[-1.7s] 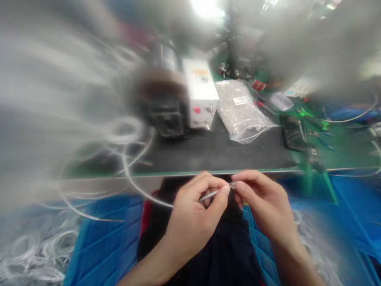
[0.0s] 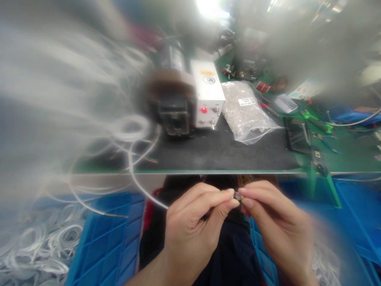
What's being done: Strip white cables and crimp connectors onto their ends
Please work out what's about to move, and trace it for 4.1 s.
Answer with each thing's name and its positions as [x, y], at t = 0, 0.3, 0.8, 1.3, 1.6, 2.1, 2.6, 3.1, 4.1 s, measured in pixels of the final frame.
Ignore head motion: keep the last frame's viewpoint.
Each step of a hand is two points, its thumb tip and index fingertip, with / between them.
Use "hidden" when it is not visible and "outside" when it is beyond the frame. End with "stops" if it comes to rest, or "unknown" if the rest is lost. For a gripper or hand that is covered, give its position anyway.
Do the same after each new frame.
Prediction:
white coiled cable: [131, 136] [131, 136] [130, 136] [123, 137] [119, 138] [114, 140] [116, 140] [123, 139] [124, 140]
clear plastic connector: [238, 196] [238, 197] [233, 193] [211, 162] [192, 158] [175, 162] [177, 152] [177, 136] [178, 134]
left hand: [231, 200]/[239, 197] [231, 201]/[239, 198] [230, 197]/[226, 199] [202, 179]/[195, 169] [182, 167]/[182, 156] [173, 159]/[177, 158] [165, 155]/[173, 148] [160, 168]/[158, 163] [153, 173]/[152, 168]
right hand: [243, 200]/[238, 196] [242, 200]/[237, 196] [235, 194]/[232, 190] [205, 185]/[200, 187] [189, 183]/[188, 191] [177, 178]/[176, 185] [174, 165]/[177, 173] [176, 146]/[179, 153] [176, 139]/[180, 146]

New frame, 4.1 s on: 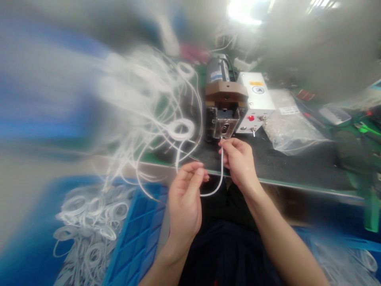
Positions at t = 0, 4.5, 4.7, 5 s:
white coiled cable: hidden outside [144, 135] [192, 143]
right hand: [220, 141]/[222, 147] [336, 259]/[325, 278] [333, 236]/[329, 247] [300, 203]/[283, 201]

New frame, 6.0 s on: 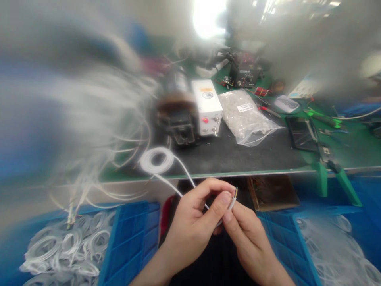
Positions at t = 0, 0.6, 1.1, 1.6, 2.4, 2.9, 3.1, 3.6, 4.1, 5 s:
white coiled cable: [158, 162] [155, 163] [154, 164] stops
left hand: [228, 195]/[234, 195] [217, 196]/[221, 197] [208, 196]/[207, 188] [214, 201]/[217, 196] [204, 201]/[207, 200] [203, 195]/[203, 199] [204, 193]/[205, 196] [204, 194]/[208, 198] [209, 199]/[208, 194] [213, 204]/[216, 203]
right hand: [222, 211]/[219, 232] [215, 209]/[211, 223] [212, 209]/[204, 214] [213, 210]/[208, 214] [208, 208]/[206, 219] [206, 211]/[207, 225] [206, 211]/[208, 225] [205, 210]/[207, 224] [206, 209]/[209, 223] [215, 196]/[214, 203]

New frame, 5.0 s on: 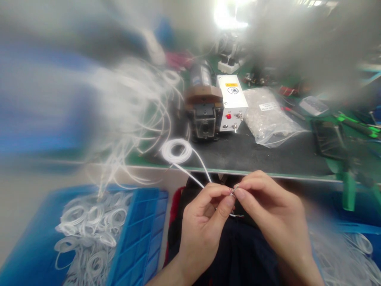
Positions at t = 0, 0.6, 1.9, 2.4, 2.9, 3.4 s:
right hand: [237, 191]/[236, 197] [236, 191]/[235, 197] [242, 196]/[237, 190] [243, 197]/[237, 192] [239, 199]/[234, 193] [238, 199]/[234, 195]

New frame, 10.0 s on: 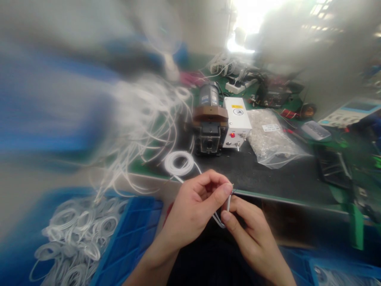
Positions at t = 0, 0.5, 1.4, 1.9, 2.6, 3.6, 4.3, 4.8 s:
left hand: [232, 185]/[230, 190] [232, 183]/[230, 189] [227, 181]/[226, 189] [230, 193]/[232, 198] [234, 194]/[235, 194] [239, 200]/[240, 206] [237, 200]/[238, 206] [241, 204]/[240, 212]
right hand: [222, 214]/[224, 227] [222, 214]/[223, 229] [223, 211]/[220, 225] [229, 208]/[230, 227] [239, 212]/[241, 218] [247, 197]/[248, 207] [247, 203]/[249, 214] [247, 200]/[248, 211]

